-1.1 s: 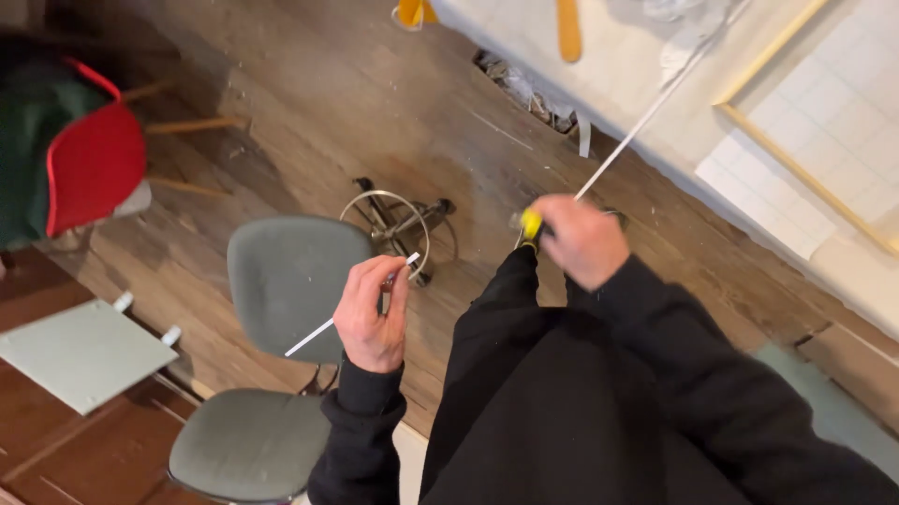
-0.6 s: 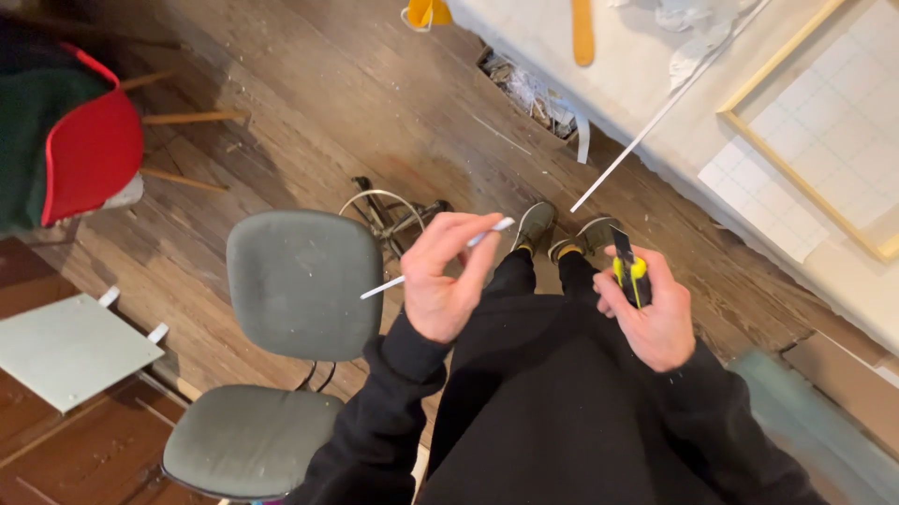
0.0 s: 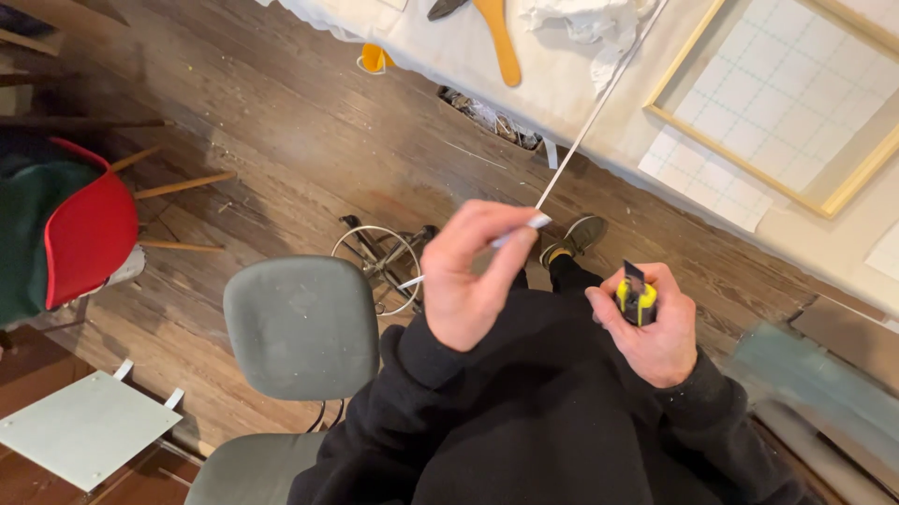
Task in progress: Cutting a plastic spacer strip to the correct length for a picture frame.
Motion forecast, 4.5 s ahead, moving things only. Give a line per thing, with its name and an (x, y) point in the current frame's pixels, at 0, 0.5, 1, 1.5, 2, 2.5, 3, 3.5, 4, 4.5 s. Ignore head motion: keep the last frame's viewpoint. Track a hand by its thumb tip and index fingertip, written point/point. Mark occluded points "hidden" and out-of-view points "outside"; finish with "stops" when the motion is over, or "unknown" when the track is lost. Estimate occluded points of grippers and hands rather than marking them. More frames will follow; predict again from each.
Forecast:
short white plastic spacer strip: (475, 252) (477, 199) (487, 210) (498, 236) (492, 249) (493, 249) (501, 259) (503, 258) (498, 260) (498, 267)
yellow and black utility knife: (635, 297) (674, 285) (692, 279) (690, 289) (704, 296) (704, 296) (683, 315) (708, 302) (708, 299) (715, 296)
left hand: (521, 231)/(527, 209) (334, 138)/(344, 121) (338, 165)/(352, 151) (558, 272)/(558, 238) (588, 281)/(604, 253) (590, 282)/(592, 264) (586, 287)/(592, 272) (468, 213)/(461, 203) (586, 292)/(600, 259) (516, 281)/(513, 260)
right hand: (597, 292)/(617, 275) (614, 300)/(627, 260) (613, 268)/(626, 261) (609, 273)/(622, 266) (618, 279)/(633, 277) (618, 278)/(631, 278) (608, 289)/(623, 283) (623, 282)/(636, 282) (623, 281)/(639, 276) (635, 280)/(654, 274)

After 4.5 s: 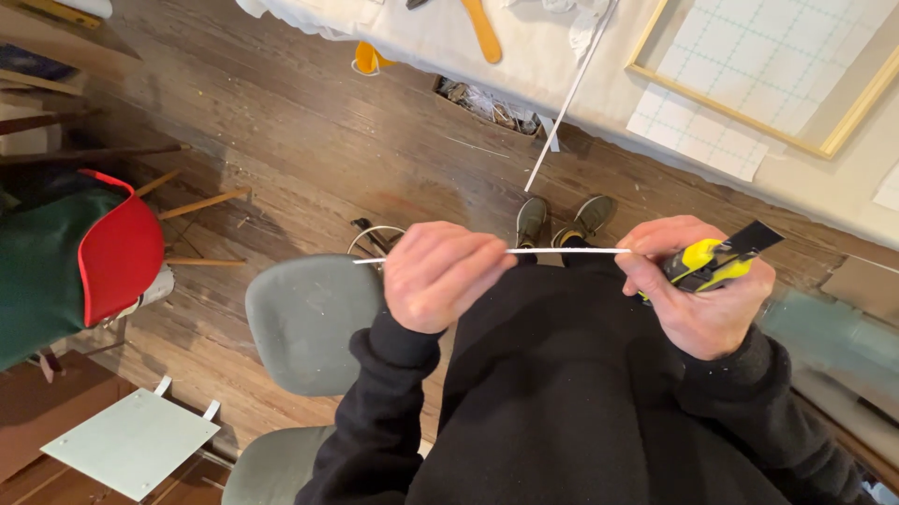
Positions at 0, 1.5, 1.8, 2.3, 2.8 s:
short white plastic spacer strip: (492, 252) (521, 241) (536, 237) (513, 237) (532, 241)
yellow and black utility knife: (707, 262) (743, 260) (747, 257) (701, 272) (708, 281)
left hand: (509, 264)/(503, 242) (511, 254)/(526, 232) (402, 239)/(395, 220) (584, 258)/(593, 242) (614, 275)/(610, 260)
right hand: (628, 255)/(645, 247) (660, 246)/(676, 245) (663, 245)/(676, 243) (625, 260)/(637, 255) (631, 265)/(647, 260)

